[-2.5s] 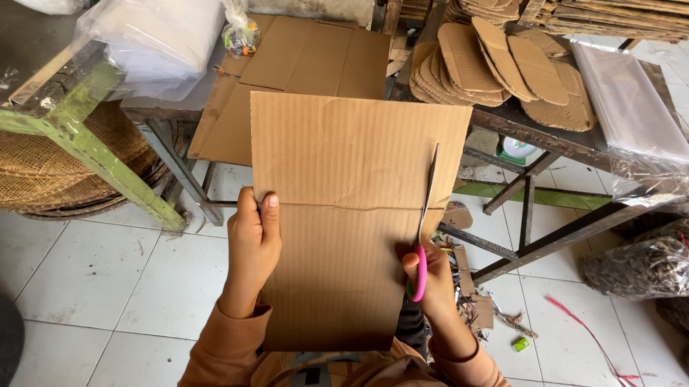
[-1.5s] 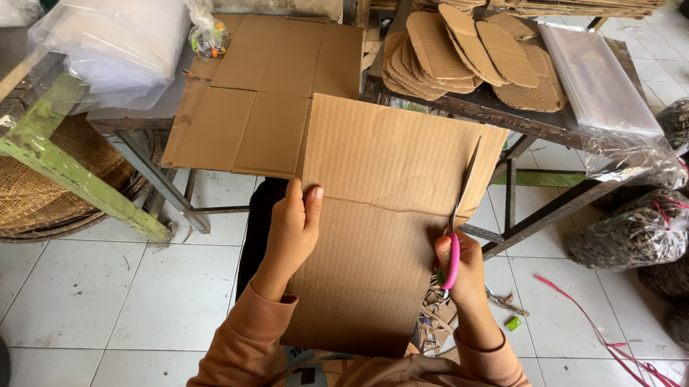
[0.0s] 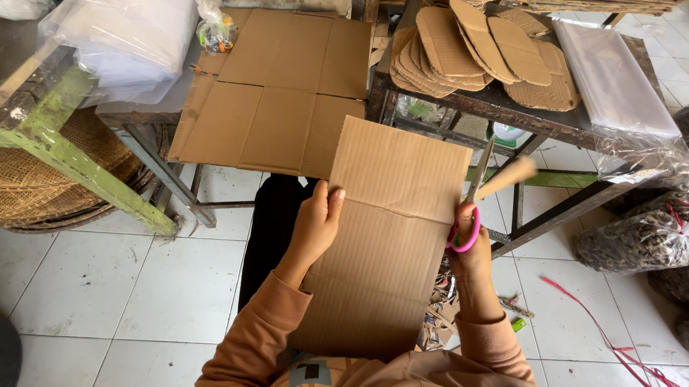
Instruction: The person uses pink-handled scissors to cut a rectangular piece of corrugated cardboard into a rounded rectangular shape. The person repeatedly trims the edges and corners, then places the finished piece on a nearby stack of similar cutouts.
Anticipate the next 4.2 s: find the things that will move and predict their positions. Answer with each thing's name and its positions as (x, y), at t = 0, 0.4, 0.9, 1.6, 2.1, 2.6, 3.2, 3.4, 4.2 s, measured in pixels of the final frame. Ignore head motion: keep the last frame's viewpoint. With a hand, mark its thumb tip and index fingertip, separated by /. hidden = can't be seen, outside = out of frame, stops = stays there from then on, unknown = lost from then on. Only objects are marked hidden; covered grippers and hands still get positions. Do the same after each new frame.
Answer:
pink-handled scissors: (469, 206) (474, 238) (355, 275) (338, 257) (329, 242) (323, 248) (328, 236) (335, 225) (339, 283)
corrugated cardboard piece: (382, 234) (291, 163) (274, 160) (264, 173) (255, 171) (254, 177) (271, 187) (281, 187) (188, 173)
left hand: (342, 190)/(335, 194) (220, 185)/(217, 177) (266, 217)/(266, 212) (262, 220)/(261, 226) (256, 222)/(256, 216) (295, 223)/(295, 221) (306, 232)/(307, 229) (314, 237)/(318, 238) (249, 214)/(248, 210)
right hand: (474, 205)/(451, 220) (461, 248)/(446, 245) (353, 287)/(343, 289) (333, 268)/(334, 280) (320, 250)/(324, 264) (319, 255)/(317, 270) (317, 244)/(318, 257) (327, 230)/(322, 248) (362, 281)/(331, 310)

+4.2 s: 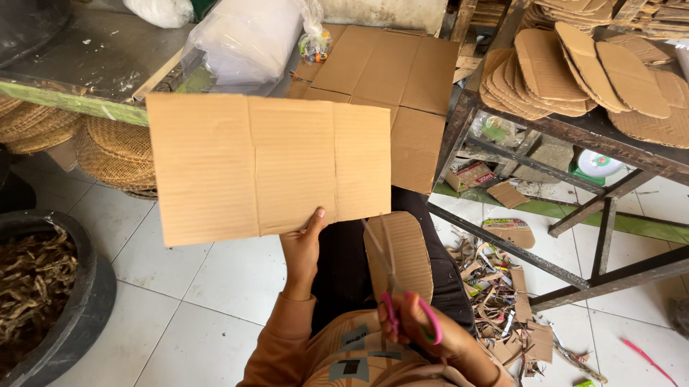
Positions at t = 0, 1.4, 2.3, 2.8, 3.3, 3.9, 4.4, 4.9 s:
pink-handled scissors: (396, 292) (396, 247) (390, 256) (383, 254) (382, 244) (387, 239) (489, 212) (397, 288)
corrugated cardboard piece: (274, 167) (327, 187) (335, 214) (323, 233) (313, 233) (289, 216) (376, 191) (358, 160)
rectangular cardboard panel: hidden hidden (429, 234) (416, 253) (418, 252) (392, 285) stops
left hand: (320, 211)/(319, 208) (370, 252)/(373, 252) (366, 274)/(370, 270) (359, 290)/(359, 289) (357, 288)/(358, 283) (349, 276)/(352, 276) (332, 238)/(339, 226) (333, 225)/(334, 211)
right hand: (422, 295)/(383, 318) (396, 263)/(380, 263) (384, 253)/(371, 280) (382, 253)/(366, 281) (380, 241)/(365, 264) (364, 258)/(364, 258) (462, 223)/(463, 220) (407, 315)/(382, 308)

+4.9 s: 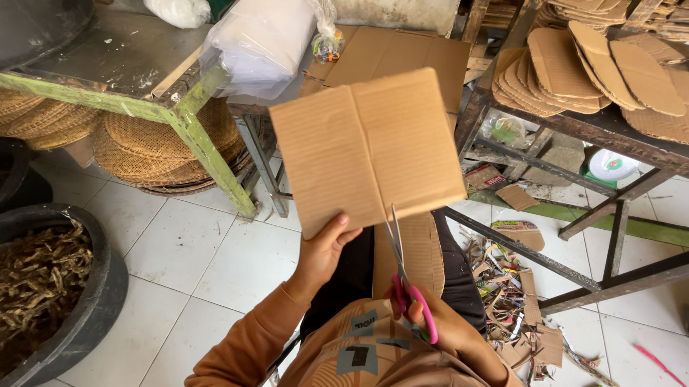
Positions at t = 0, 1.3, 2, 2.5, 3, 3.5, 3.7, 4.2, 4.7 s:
pink-handled scissors: (404, 279) (407, 278) (409, 278) (413, 275) (418, 274) (417, 268) (418, 264) (426, 255) (426, 248)
corrugated cardboard piece: (368, 154) (382, 161) (380, 160) (400, 169) (400, 168) (403, 178) (404, 176) (406, 200) (402, 194)
left hand: (342, 217)/(343, 203) (353, 229)/(358, 216) (355, 229)/(360, 218) (364, 242)/(371, 233) (364, 241)/(371, 232) (367, 250)/(373, 240) (366, 249)/(373, 239) (372, 259)/(382, 249) (376, 257)/(385, 248)
right hand: (413, 304)/(388, 299) (418, 303)/(389, 290) (405, 289)/(398, 302) (404, 295)/(396, 273) (407, 292)/(406, 293) (415, 283)/(398, 276) (411, 283)/(399, 277) (426, 271)/(417, 262) (418, 259)/(415, 260)

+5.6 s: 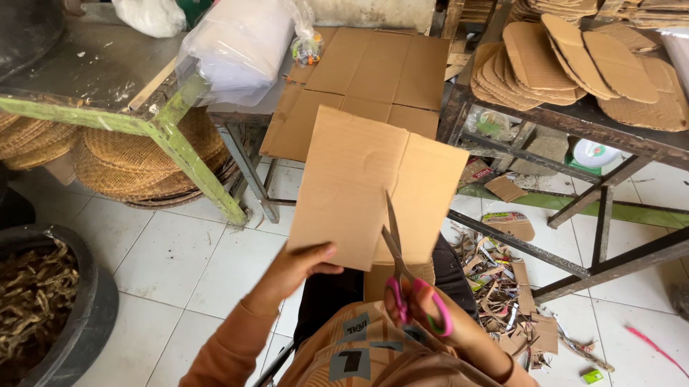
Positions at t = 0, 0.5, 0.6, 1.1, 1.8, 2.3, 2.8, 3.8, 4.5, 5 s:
pink-handled scissors: (402, 271) (403, 242) (404, 241) (414, 241) (409, 260) (381, 282) (391, 279) (388, 231) (498, 228) (464, 285)
corrugated cardboard piece: (349, 188) (346, 197) (351, 200) (362, 217) (356, 237) (332, 278) (342, 274) (345, 245) (380, 189) (401, 203)
rectangular cardboard panel: (423, 199) (426, 192) (425, 179) (441, 166) (418, 188) (339, 229) (373, 232) (394, 263) stops
left hand: (332, 244)/(341, 231) (333, 256)/(342, 246) (345, 258)/(359, 249) (360, 273)/(373, 268) (281, 224)/(291, 176) (331, 201)/(319, 218) (349, 194)/(338, 211) (334, 176)/(334, 184) (397, 245)/(404, 239) (424, 255)/(429, 251)
right hand: (432, 290)/(398, 313) (437, 268)/(392, 263) (417, 262)/(389, 265) (421, 267)/(395, 232) (410, 281)/(395, 275) (377, 307)/(381, 298) (383, 290)/(391, 303) (383, 233)/(381, 249) (465, 250)/(466, 240) (452, 313)/(440, 283)

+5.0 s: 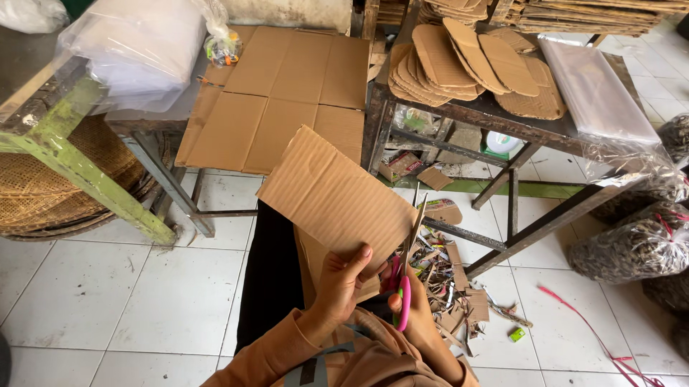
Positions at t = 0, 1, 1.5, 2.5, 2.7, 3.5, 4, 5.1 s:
pink-handled scissors: (405, 273) (438, 264) (412, 268) (413, 275) (413, 281) (405, 278) (404, 284) (396, 254)
corrugated cardboard piece: (339, 201) (384, 174) (354, 242) (354, 243) (352, 245) (328, 247) (327, 257) (345, 229)
left hand: (366, 249)/(371, 245) (378, 232)/(366, 196) (324, 207)/(330, 215) (341, 210)/(333, 210) (345, 210)/(332, 209) (352, 214)/(333, 208) (356, 225)/(338, 218) (354, 271)/(363, 284)
right hand: (397, 302)/(384, 274) (427, 280)/(416, 283) (397, 288)/(392, 272) (407, 295)/(400, 281) (404, 301)/(400, 287) (386, 307)/(401, 294) (384, 308)/(407, 298) (379, 258)/(387, 266)

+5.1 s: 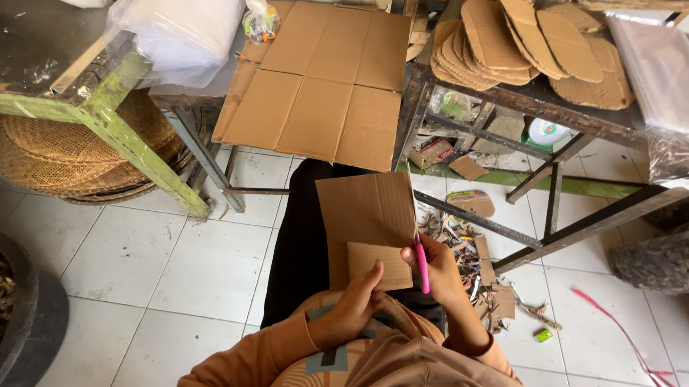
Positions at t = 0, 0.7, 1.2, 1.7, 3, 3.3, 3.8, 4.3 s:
pink-handled scissors: (420, 245) (426, 263) (437, 264) (431, 267) (456, 264) (457, 268) (446, 269) (456, 270)
corrugated cardboard piece: (368, 215) (357, 210) (356, 202) (365, 172) (413, 234) (407, 239) (376, 233) (381, 231)
left hand: (375, 259)/(383, 272) (380, 241)/(380, 232) (381, 244)/(378, 234) (343, 187)/(329, 169) (383, 220)/(379, 199) (383, 227)/(376, 206) (367, 216)/(362, 194) (380, 208)/(380, 186)
right hand: (402, 249)/(409, 256) (410, 279)/(411, 260) (430, 283)/(419, 272) (422, 287)/(411, 273) (439, 273)/(444, 276) (447, 282)/(442, 270) (437, 289)/(431, 281) (441, 278)/(442, 282)

